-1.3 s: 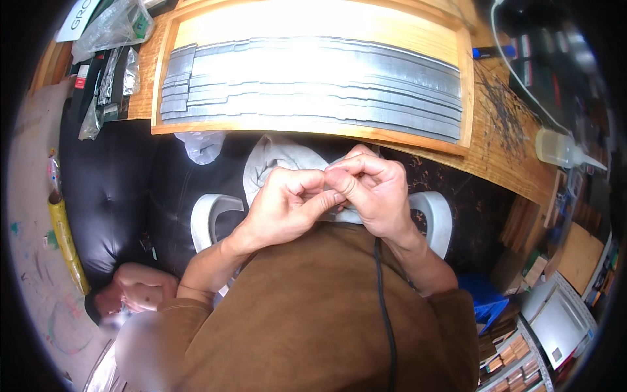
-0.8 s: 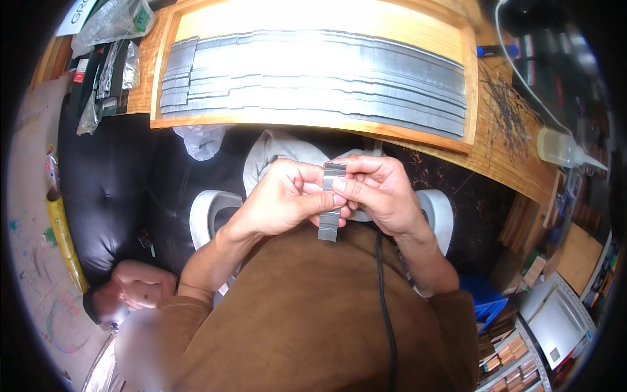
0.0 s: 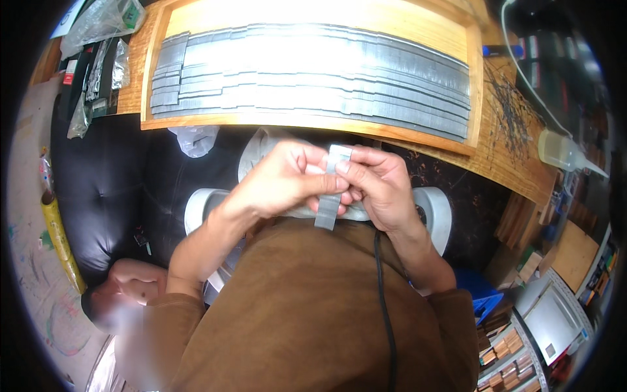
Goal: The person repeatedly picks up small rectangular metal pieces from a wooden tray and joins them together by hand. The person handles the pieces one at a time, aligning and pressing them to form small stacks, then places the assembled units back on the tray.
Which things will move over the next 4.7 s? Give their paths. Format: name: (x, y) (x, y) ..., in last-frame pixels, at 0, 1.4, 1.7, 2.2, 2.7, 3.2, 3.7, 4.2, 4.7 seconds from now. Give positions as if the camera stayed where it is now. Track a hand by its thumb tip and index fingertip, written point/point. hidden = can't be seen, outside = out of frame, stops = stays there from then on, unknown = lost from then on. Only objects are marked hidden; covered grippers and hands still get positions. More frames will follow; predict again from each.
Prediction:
stack of thin metal needles: (333, 186) (334, 193) (334, 196) (333, 196) (350, 200) (301, 88) (284, 25) (305, 11) (315, 19)
left hand: (347, 180)/(352, 182) (345, 190)/(353, 190) (345, 191)/(353, 191) (344, 191)/(352, 189) (336, 200)/(349, 188) (316, 119)/(306, 41) (284, 11)/(301, 0) outside outside
right hand: (343, 162)/(331, 159) (341, 172)/(331, 171) (341, 173)/(331, 172) (339, 173)/(330, 173) (334, 207)/(322, 181) (297, 85)/(285, 41) (315, 105)/(304, 80) (347, 108)/(335, 93) (380, 94)/(371, 69)

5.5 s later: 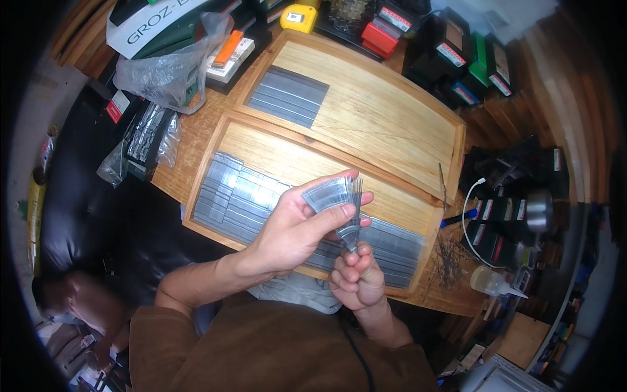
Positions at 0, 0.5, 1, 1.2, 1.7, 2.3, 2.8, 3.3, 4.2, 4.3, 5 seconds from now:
stack of thin metal needles: (342, 210) (343, 206) (345, 211) (342, 218) (351, 215) (351, 140) (349, 94) (330, 102) (327, 105) stops
left hand: (350, 207)/(355, 173) (352, 200)/(354, 168) (354, 207)/(360, 182) (340, 224)/(345, 212) (355, 217)/(365, 205) (343, 175)/(353, 143) (295, 101)/(290, 83) (323, 151)/(326, 135) (326, 160)/(331, 134) (326, 159)/(330, 134) (324, 155)/(319, 126)
right hand: (365, 262)/(366, 249) (371, 252)/(370, 242) (358, 265)/(359, 253) (338, 262)/(335, 259) (348, 244)/(349, 237) (348, 173)/(340, 165) (359, 63)/(360, 58) (335, 76)/(336, 72) (334, 93)/(338, 106) (332, 95)/(336, 108) (325, 97)/(329, 100)

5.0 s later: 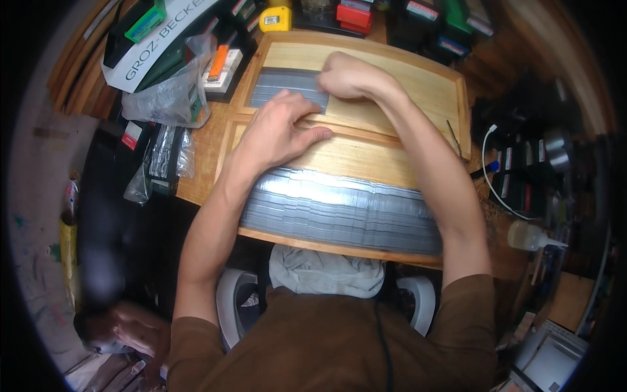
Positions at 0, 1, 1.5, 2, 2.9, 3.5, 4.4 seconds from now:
stack of thin metal needles: hidden (239, 182) (238, 196) (242, 198) (364, 268) (357, 286) (355, 291)
left hand: (330, 134)/(319, 109) (262, 229)/(250, 215) (216, 204)/(205, 186) (249, 199)/(242, 149) (371, 269)/(375, 264) (365, 287)/(371, 268) (363, 291)/(368, 277)
right hand: (320, 83)/(326, 86) (245, 150)/(254, 151) (228, 167)/(236, 165) (222, 180)/(224, 169) (347, 298)/(349, 291) (457, 302)/(425, 288) (454, 289)/(418, 274)

